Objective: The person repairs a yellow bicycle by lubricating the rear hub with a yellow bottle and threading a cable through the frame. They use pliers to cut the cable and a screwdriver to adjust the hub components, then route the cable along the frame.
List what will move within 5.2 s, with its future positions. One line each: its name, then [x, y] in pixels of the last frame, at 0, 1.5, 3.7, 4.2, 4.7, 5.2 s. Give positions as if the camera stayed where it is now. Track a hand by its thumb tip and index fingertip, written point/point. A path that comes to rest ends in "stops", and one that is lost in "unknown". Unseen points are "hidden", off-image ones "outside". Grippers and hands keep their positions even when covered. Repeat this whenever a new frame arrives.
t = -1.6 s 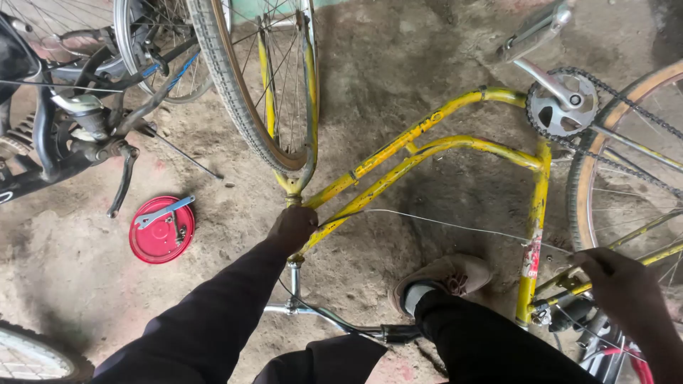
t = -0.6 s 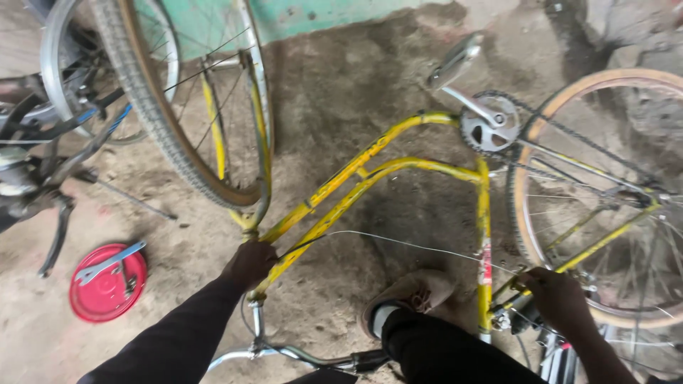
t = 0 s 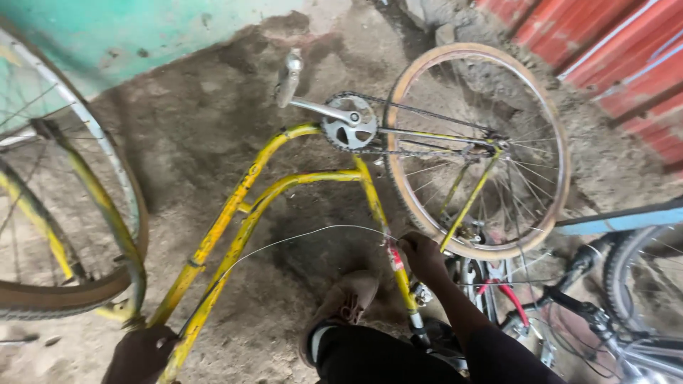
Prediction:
thin silver inner cable: [315, 230] [310, 122] [439, 196] [487, 241] [545, 298] [571, 259]
black cable housing: [197, 309] outside hidden [401, 102] [363, 112] [315, 113]
left hand: [172, 343]/[173, 341] [171, 299]/[177, 301] outside outside [206, 16]/[204, 10] [209, 32]/[206, 22]
right hand: [404, 244]/[402, 245] [481, 253]/[474, 245] [443, 256]/[439, 250] [617, 274]/[547, 246] [608, 349]/[594, 337] [623, 291]/[616, 306]

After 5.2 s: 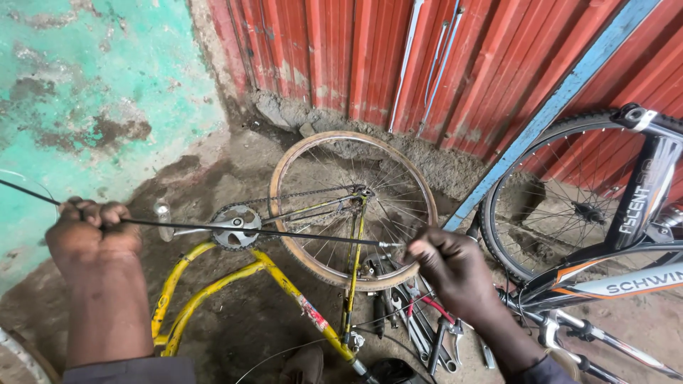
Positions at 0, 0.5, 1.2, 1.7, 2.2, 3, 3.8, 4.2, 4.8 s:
thin silver inner cable: [393, 245] [469, 232] [294, 263] [423, 281] [263, 331] [201, 264] stops
black cable housing: [192, 226] [185, 240] [134, 224] [235, 232] outside [286, 225] [306, 239] [319, 140] [309, 141]
left hand: [79, 209]/[71, 205] [87, 244]/[83, 236] [77, 216]/[68, 218] [145, 222]/[140, 220] [32, 259]/[49, 262] [351, 213]/[360, 205] [385, 191]/[383, 196] [326, 149]/[322, 156] [314, 159]/[308, 162]
right hand: [409, 253]/[409, 265] [593, 239]/[588, 241] [352, 286]/[349, 283] [433, 211]/[432, 235] [574, 222]/[578, 227] [384, 248]/[384, 246] [472, 217]/[492, 201] [427, 335]/[430, 329] [398, 308]/[395, 302]

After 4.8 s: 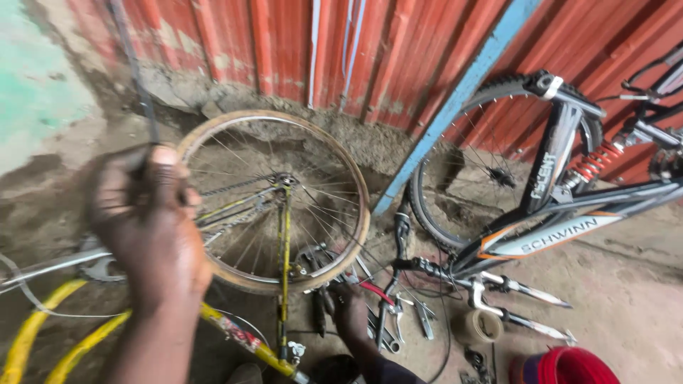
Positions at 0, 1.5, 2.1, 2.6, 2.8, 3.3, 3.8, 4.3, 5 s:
black cable housing: [152, 128] [144, 215] [128, 228] [120, 230] [146, 242] [127, 231] [129, 242] [103, 237] [180, 252]
black cable housing with metal tip: hidden [158, 233] [146, 239] [20, 186] [96, 221] [76, 219] [69, 222] [97, 208] [124, 212]
left hand: [166, 155]/[157, 161] outside outside outside outside outside outside outside outside
right hand: [329, 299]/[326, 293] [289, 276]/[304, 293] [334, 286]/[332, 297] [335, 270]/[327, 271] [318, 268]/[309, 274] [292, 288]/[280, 301] [282, 295]/[278, 300] [316, 256]/[310, 265] [342, 264]/[338, 266]

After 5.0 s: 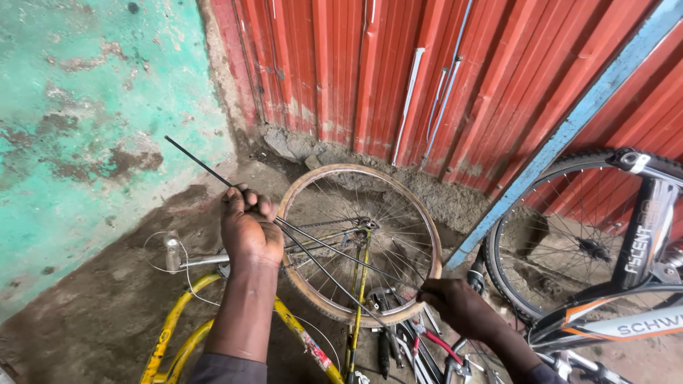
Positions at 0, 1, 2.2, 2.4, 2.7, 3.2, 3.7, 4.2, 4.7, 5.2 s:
black cable housing: [309, 256] hidden hidden hidden [500, 373] [500, 373] hidden hidden hidden hidden
black cable housing with metal tip: [283, 222] [335, 233] [406, 242] [417, 235] [460, 278] [433, 307] [459, 231] [407, 202] [352, 204] [355, 235]
yellow squeeze bottle with red cap: hidden hidden hidden outside outside outside [576, 302] [460, 229] [416, 224] [419, 231]
left hand: [228, 189]/[235, 191] [276, 193]/[301, 199] [407, 222]/[410, 220] [424, 251]/[427, 246] [454, 270]/[457, 262] [415, 283]/[424, 271] [477, 248]/[472, 239] [449, 230]/[440, 200] [390, 213]/[372, 218] [359, 222]/[371, 251]
right hand: [423, 295]/[418, 298] [419, 286]/[417, 301] [497, 316]/[486, 317] [474, 378]/[462, 376] outside outside [601, 317]/[559, 295] [483, 230]/[444, 221] [434, 227]/[415, 217] [444, 236]/[401, 231]

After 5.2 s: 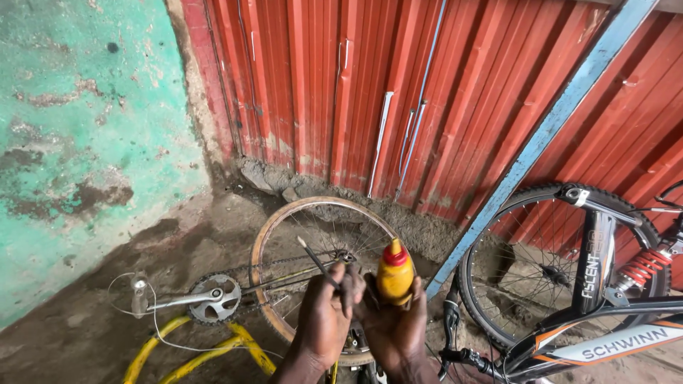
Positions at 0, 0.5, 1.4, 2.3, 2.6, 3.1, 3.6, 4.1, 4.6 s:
black cable housing with metal tip: [333, 279] [232, 260] [336, 252] [422, 264] [426, 272] [373, 290] [352, 260] [330, 266] [365, 279]
yellow squeeze bottle with red cap: [395, 273] [437, 265] [368, 260] [459, 227] [459, 240] [394, 240] [375, 243] [383, 247] [397, 241]
left hand: [337, 266]/[349, 295] [218, 249]/[236, 251] [335, 252]/[357, 242] [103, 253]/[112, 251] [97, 255]/[104, 253] [121, 255]/[127, 254] [202, 234]/[204, 240] [323, 247]/[335, 258] [358, 295]/[359, 296]
right hand: [419, 276]/[380, 271] [464, 267]/[433, 258] [364, 280]/[372, 267] [451, 230]/[451, 238] [456, 232]/[450, 241] [387, 242]/[390, 249] [365, 254]/[369, 250] [366, 255]/[383, 250] [396, 254]/[398, 242]

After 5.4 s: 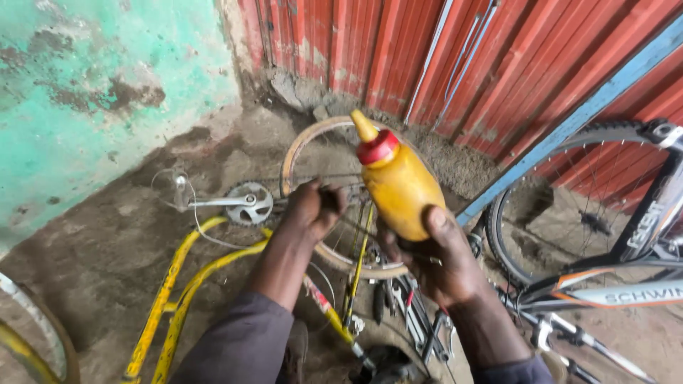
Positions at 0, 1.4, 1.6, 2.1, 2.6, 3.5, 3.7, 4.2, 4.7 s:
black cable housing with metal tip: [357, 227] [318, 239] [323, 235] [345, 243] [379, 239] [382, 271] [382, 271] [375, 275] [388, 286]
yellow squeeze bottle with red cap: [400, 187] [394, 177] [395, 174] [416, 163] [445, 168] [478, 168] [477, 168] [485, 167] [523, 158]
left hand: [315, 179]/[328, 185] [327, 166]/[328, 153] [332, 159]/[334, 147] [337, 155]/[338, 153] [365, 145]/[373, 146] [429, 187]/[426, 164] [427, 181]/[427, 167] [403, 170]/[412, 190] [431, 193]/[456, 190]
right hand: [428, 199]/[387, 192] [416, 180]/[385, 189] [418, 172]/[386, 182] [422, 173]/[415, 179] [471, 168]/[460, 171] [520, 161]/[478, 157] [512, 162]/[476, 157] [516, 167]/[491, 154] [567, 154]/[533, 144]

